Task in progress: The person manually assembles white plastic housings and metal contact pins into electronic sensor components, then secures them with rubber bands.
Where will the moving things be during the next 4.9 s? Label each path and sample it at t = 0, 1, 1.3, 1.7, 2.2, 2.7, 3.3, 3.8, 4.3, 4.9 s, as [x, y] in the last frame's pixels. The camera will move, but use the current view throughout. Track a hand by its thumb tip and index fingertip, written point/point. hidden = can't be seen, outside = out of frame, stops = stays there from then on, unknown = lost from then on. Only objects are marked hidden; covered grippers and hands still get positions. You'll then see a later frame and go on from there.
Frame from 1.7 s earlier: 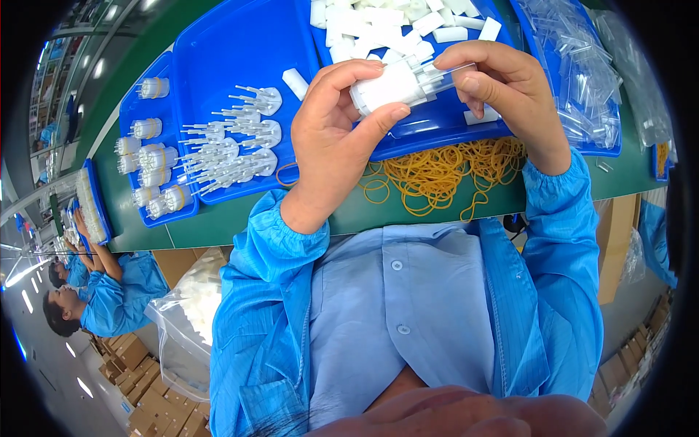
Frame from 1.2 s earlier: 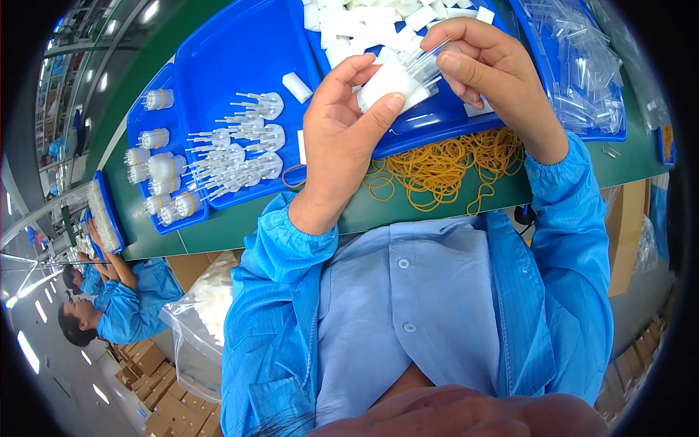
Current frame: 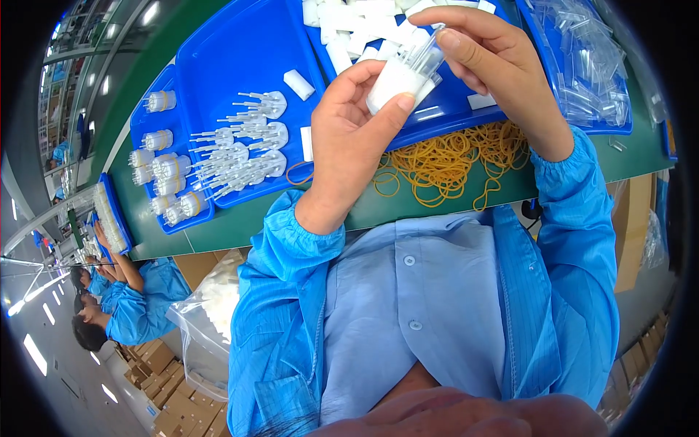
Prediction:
white cylindrical pronged assembly: [400, 86] [414, 99] [411, 98] [398, 80] [399, 75] [398, 76] [393, 76] [385, 79] stops
clear plastic sleeve: [427, 47] [432, 53] [453, 29] [446, 41] [448, 38] [443, 47] [440, 52] [431, 60] stops
left hand: [409, 100]/[390, 65] [415, 110]/[399, 76] [413, 107]/[394, 74] [385, 90]/[371, 58] [363, 75]/[378, 55] [390, 87]/[386, 57] [381, 84]/[380, 58] [376, 83]/[376, 64] [385, 89]/[374, 71] [390, 95]/[383, 80]
right hand: [435, 35]/[413, 30] [434, 28]/[422, 23] [475, 6]/outside [466, 31]/[458, 15] [473, 39]/[452, 12] [465, 49]/[451, 22] [459, 67]/[449, 31] [448, 76]/[443, 45] [445, 75]/[438, 42] [448, 68]/[437, 41]

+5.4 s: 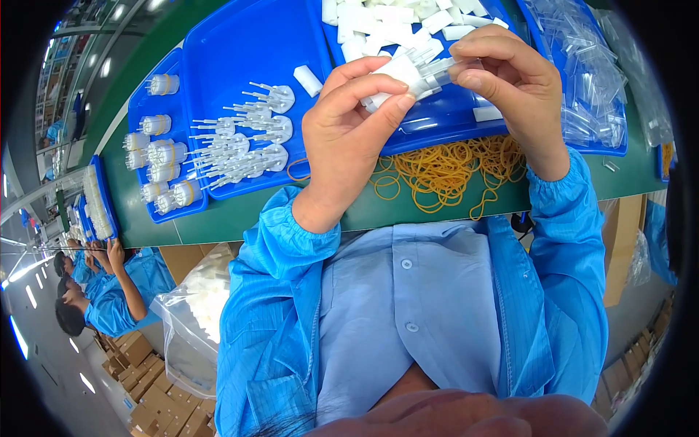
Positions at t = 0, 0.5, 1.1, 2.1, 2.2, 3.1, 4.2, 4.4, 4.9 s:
white cylindrical pronged assembly: [401, 79] [402, 84] [414, 85] [418, 92] [417, 92] [414, 92] [393, 62] [397, 64] [399, 72]
clear plastic sleeve: [448, 68] [453, 67] [424, 40] [426, 77] [425, 81] [426, 84] hidden hidden hidden
left hand: [409, 104]/[403, 86] [411, 105]/[393, 73] [417, 101]/[411, 65] [401, 87]/[415, 70] [401, 86]/[412, 70] [398, 86]/[403, 68] [391, 83]/[382, 50] [398, 87]/[379, 50] [405, 97]/[385, 54]
right hand: [468, 76]/[462, 51] [469, 71]/[463, 45] [424, 125]/[439, 8] [426, 99]/[416, 40] [426, 114]/[415, 44] [427, 116]/[423, 47] [586, 47]/[581, 33] [585, 48]/[586, 41] [477, 64]/[464, 43]

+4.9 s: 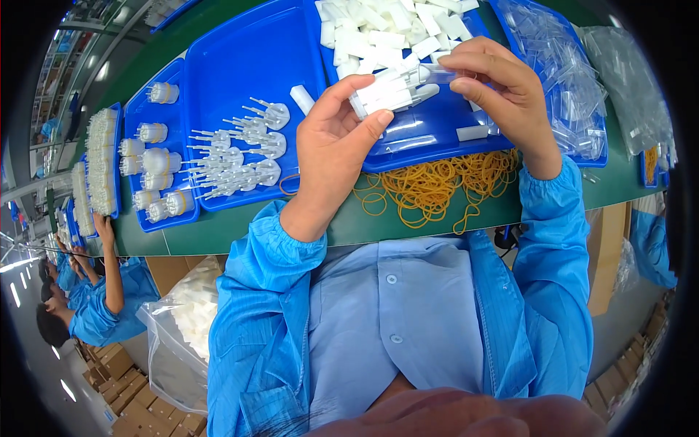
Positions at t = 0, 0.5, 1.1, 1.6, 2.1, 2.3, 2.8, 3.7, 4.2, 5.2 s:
clear plastic sleeve: [439, 73] [442, 77] [441, 80] [441, 85] [438, 83] [438, 84] [438, 90] [435, 96] stops
left hand: [392, 117]/[375, 77] [390, 121]/[376, 81] [394, 119]/[375, 76] [398, 122]/[379, 74] [394, 121]/[375, 76] [393, 120]/[377, 78] [392, 123]/[391, 92] [395, 122]/[388, 104] [388, 121]/[385, 105] [395, 114]/[385, 97]
right hand: [459, 85]/[447, 67] [460, 79]/[447, 63] [458, 82]/[444, 67] [455, 87]/[440, 71] [448, 93]/[438, 70] [448, 91]/[436, 70] [451, 97]/[437, 74] [448, 101]/[432, 81] stops

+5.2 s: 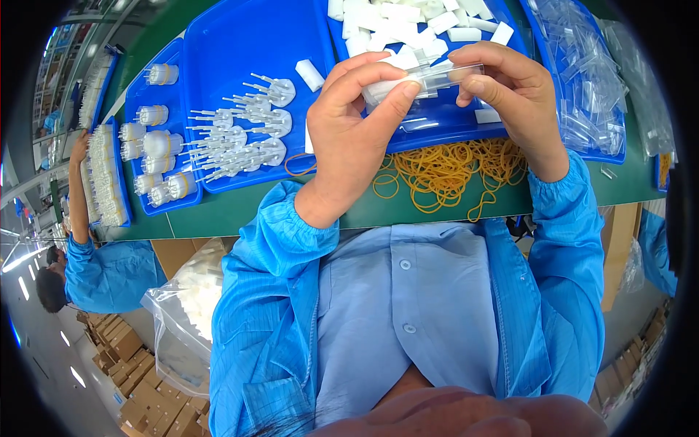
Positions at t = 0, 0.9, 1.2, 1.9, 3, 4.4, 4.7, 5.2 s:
white cylindrical pronged assembly: [398, 81] [425, 88] [434, 89] [432, 90] [441, 99] [430, 92] stops
clear plastic sleeve: [451, 76] [455, 66] [459, 70] [457, 64] [475, 66] [444, 50] [445, 49] [441, 60]
left hand: [413, 92]/[402, 73] [430, 103]/[400, 94] [433, 110]/[405, 102] [435, 113]/[412, 94] [441, 117]/[430, 77] [422, 100]/[409, 83] [417, 98]/[405, 83] [416, 95]/[405, 87]
right hand: [467, 82]/[449, 58] [480, 59]/[459, 52] [479, 63]/[458, 55] [474, 63]/[455, 44] [520, 97]/[512, 68] [427, 132]/[448, 21] [425, 114]/[447, 26] [432, 121]/[447, 38]

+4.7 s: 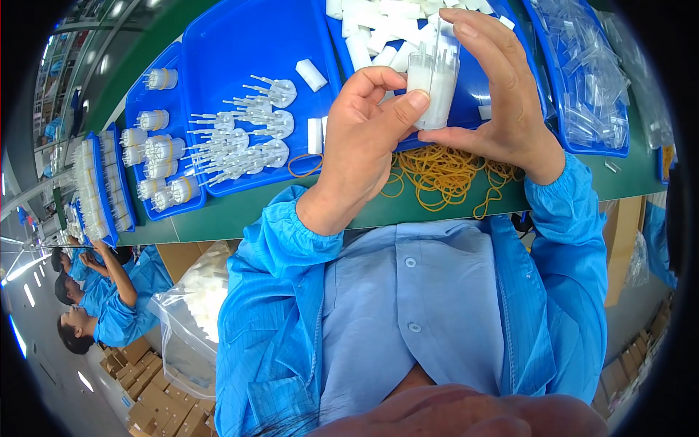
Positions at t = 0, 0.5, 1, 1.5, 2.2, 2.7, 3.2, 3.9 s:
white cylindrical pronged assembly: [433, 88] [431, 89] [432, 83] [404, 91] [386, 73] [387, 82] [413, 109] [360, 86]
clear plastic sleeve: [447, 46] [442, 57] [442, 79] hidden hidden hidden hidden hidden
yellow rubber band: hidden hidden hidden hidden hidden [441, 75] [426, 74] [395, 90]
left hand: [420, 95]/[407, 80] [418, 93]/[407, 85] [402, 86]/[413, 78] [436, 101]/[438, 80] [418, 92]/[391, 72] [411, 94]/[386, 58] [422, 113]/[413, 83] [347, 56]/[391, 66]
right hand: [428, 112]/[448, 22] [436, 119]/[449, 35] [435, 118]/[441, 51] [429, 132]/[410, 95] [449, 155]/[446, 144] [462, 66]/[454, 62] [454, 51]/[430, 69] [500, 77]/[454, 57]

